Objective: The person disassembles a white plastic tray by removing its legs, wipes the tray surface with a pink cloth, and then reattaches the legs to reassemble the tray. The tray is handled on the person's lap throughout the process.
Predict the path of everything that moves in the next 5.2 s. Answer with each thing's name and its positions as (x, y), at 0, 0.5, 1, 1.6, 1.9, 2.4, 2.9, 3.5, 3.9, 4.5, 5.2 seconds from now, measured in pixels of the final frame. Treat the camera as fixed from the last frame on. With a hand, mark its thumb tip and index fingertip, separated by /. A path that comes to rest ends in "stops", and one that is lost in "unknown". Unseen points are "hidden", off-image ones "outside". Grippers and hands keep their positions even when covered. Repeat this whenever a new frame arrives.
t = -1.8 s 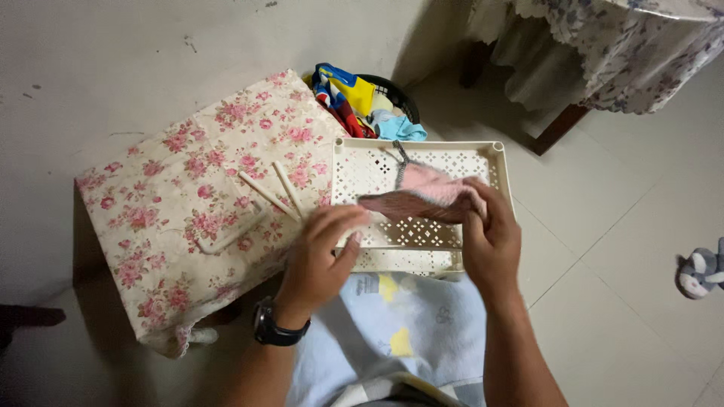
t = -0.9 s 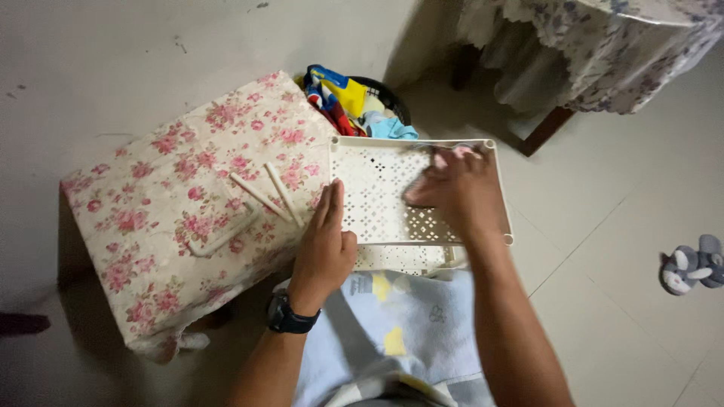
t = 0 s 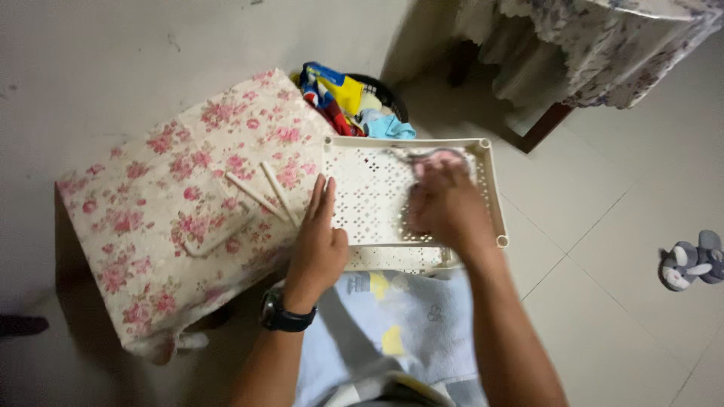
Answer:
white perforated plastic tray rack: (412, 192) (407, 219) (421, 197) (426, 173) (419, 174) (419, 183) (425, 191) (423, 192) (431, 194) stops
pink cloth with gray trim: (434, 181) (390, 211) (443, 175) (440, 151) (432, 157) (429, 164) (439, 174) (448, 146) (360, 140) (370, 159) (359, 172)
left hand: (336, 227)/(328, 176) (327, 215)/(324, 169) (341, 205)/(329, 159) (340, 184)/(325, 141) (337, 183)/(328, 141) (345, 207)/(331, 163) (344, 216)/(336, 166) (343, 218)/(332, 170) (348, 221)/(341, 171) stops
right hand: (419, 195)/(420, 172) (389, 227)/(389, 234) (453, 180)/(453, 159) (454, 149)/(447, 128) (439, 170)/(440, 147) (426, 177)/(427, 159) (431, 200)/(436, 172) (457, 134)/(441, 136) (355, 191)/(350, 166) (371, 197)/(369, 177) (357, 190)/(350, 160)

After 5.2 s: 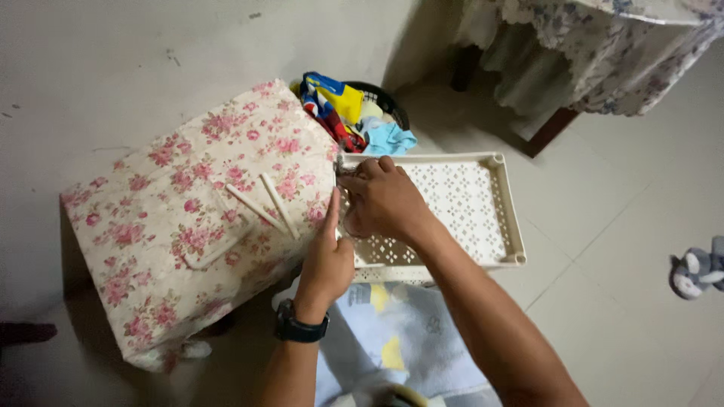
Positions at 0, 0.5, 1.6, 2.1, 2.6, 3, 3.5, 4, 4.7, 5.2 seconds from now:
pink cloth with gray trim: (353, 187) (348, 181) (460, 179) (429, 219) (437, 193) (393, 189) (449, 190) (474, 205) (497, 219) (483, 159)
left hand: (342, 241)/(333, 187) (342, 235)/(329, 192) (337, 230)/(328, 189) stops
right hand: (350, 206)/(343, 175) (349, 206)/(335, 179) (443, 195)/(454, 164) (462, 214)/(451, 170) (422, 237)/(424, 220) (391, 240)/(383, 216) (439, 220)/(434, 209) (485, 232)/(481, 207) (507, 231)/(516, 208) (489, 168)/(498, 163)

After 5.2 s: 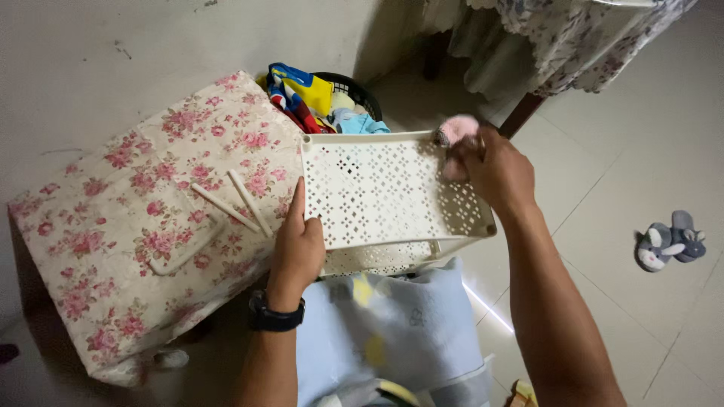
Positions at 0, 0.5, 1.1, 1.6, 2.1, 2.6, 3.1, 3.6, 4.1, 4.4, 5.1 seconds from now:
white perforated plastic tray rack: (394, 189) (393, 186) (395, 190) (401, 189) (402, 194) (405, 194) (412, 194) (410, 196) (408, 190) stops
pink cloth with gray trim: (457, 140) (456, 121) (448, 119) (352, 141) (438, 144) (384, 139) (346, 126) (380, 165) (382, 172) (359, 187) (408, 171)
left hand: (310, 217)/(299, 176) (311, 219)/(298, 177) (315, 219)/(303, 179) (319, 227)/(304, 187) (317, 224)/(306, 184) (319, 224)/(308, 184) (328, 221)/(314, 183) (331, 223)/(310, 173) (325, 217)/(312, 182) (320, 198)/(318, 182) (322, 198)/(311, 177)
right hand: (463, 149)/(472, 144) (466, 118)/(464, 128) (447, 130)/(460, 133) (339, 153)/(334, 137) (434, 158)/(441, 139) (370, 165)/(377, 136) (358, 146)/(353, 135) (335, 190)/(327, 163) (340, 197)/(325, 173) (353, 221)/(343, 200) (395, 206)/(390, 185)

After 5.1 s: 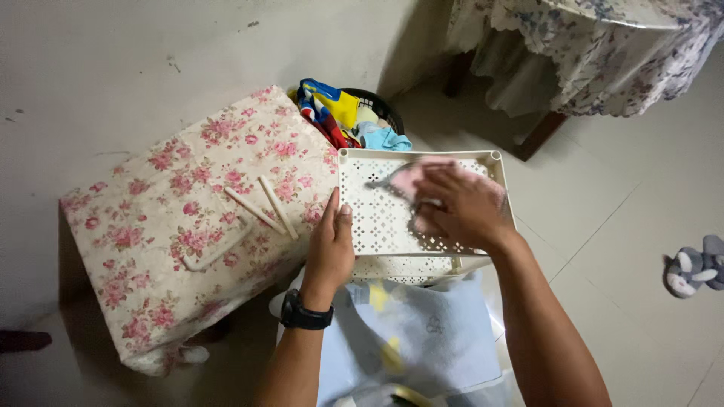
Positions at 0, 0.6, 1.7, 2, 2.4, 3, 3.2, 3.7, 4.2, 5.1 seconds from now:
white perforated plastic tray rack: (424, 202) (423, 201) (429, 206) (426, 203) (426, 201) (404, 209) (404, 208) (405, 212) stops
pink cloth with gray trim: (428, 184) (377, 188) (379, 195) (429, 183) (382, 193) (404, 192) (406, 191) (408, 198) (408, 203) (406, 205)
left hand: (345, 208)/(335, 188) (345, 208)/(335, 186) (355, 212)/(339, 188) (353, 209)/(343, 181) (354, 209)/(341, 180) (410, 235)/(401, 193) (412, 239)/(395, 195) (411, 250)/(399, 201) (409, 253)/(396, 201) (413, 254)/(396, 192)
right hand: (414, 218)/(410, 197) (344, 187)/(348, 169) (355, 248)/(350, 205) (405, 210)/(408, 189) (361, 233)/(360, 202) (397, 245)/(388, 205) (400, 227)/(400, 191) (405, 234)/(406, 201) (411, 234)/(412, 208) (414, 234)/(406, 210)

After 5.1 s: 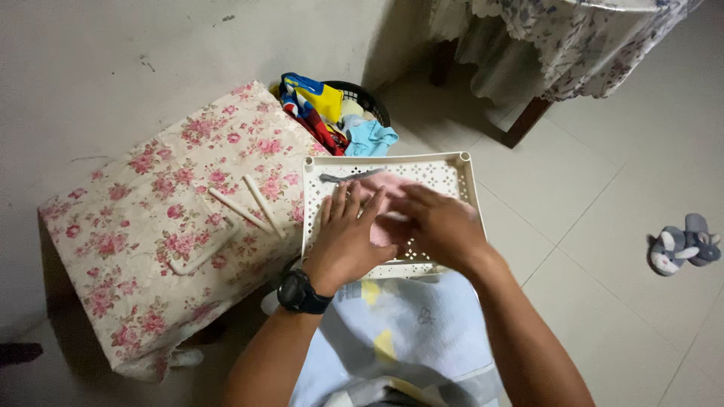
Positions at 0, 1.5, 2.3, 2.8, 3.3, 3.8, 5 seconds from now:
pink cloth with gray trim: (390, 200) (373, 178) (427, 169) (423, 167) (364, 181) (391, 179) (389, 203)
left hand: (398, 249)/(379, 187) (389, 248)/(374, 215) (394, 235)/(382, 197) (394, 233)/(380, 195) (377, 234)/(372, 179) (398, 220)/(401, 174) (380, 225)/(388, 183)
right hand: (399, 229)/(390, 205) (377, 193)/(376, 175) (440, 170)/(451, 167) (427, 175)/(438, 168) (377, 230)/(375, 216) (399, 216)/(396, 191) (411, 210)/(406, 188)

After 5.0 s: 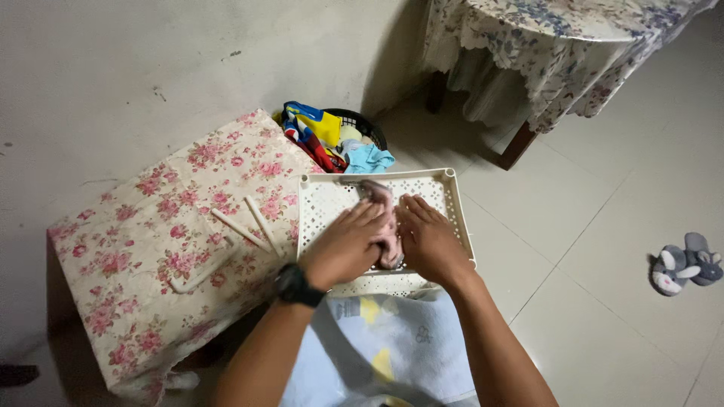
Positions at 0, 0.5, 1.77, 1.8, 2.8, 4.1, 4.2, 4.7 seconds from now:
pink cloth with gray trim: (384, 222) (373, 213) (398, 188) (394, 190) (357, 192) (320, 186) (314, 195) (390, 242)
left hand: (376, 243)/(383, 203) (371, 248)/(366, 196) (328, 220)/(301, 182) (327, 217)/(299, 181) (319, 222)/(291, 181) (329, 203)/(303, 188) (328, 202)/(304, 190) (322, 210)/(298, 181)
right hand: (405, 228)/(400, 208) (380, 237)/(374, 207) (397, 213)/(395, 205) (390, 216)/(388, 208) (340, 209)/(342, 180) (316, 211)/(319, 190) (319, 221)/(320, 209) (397, 259)/(396, 254)

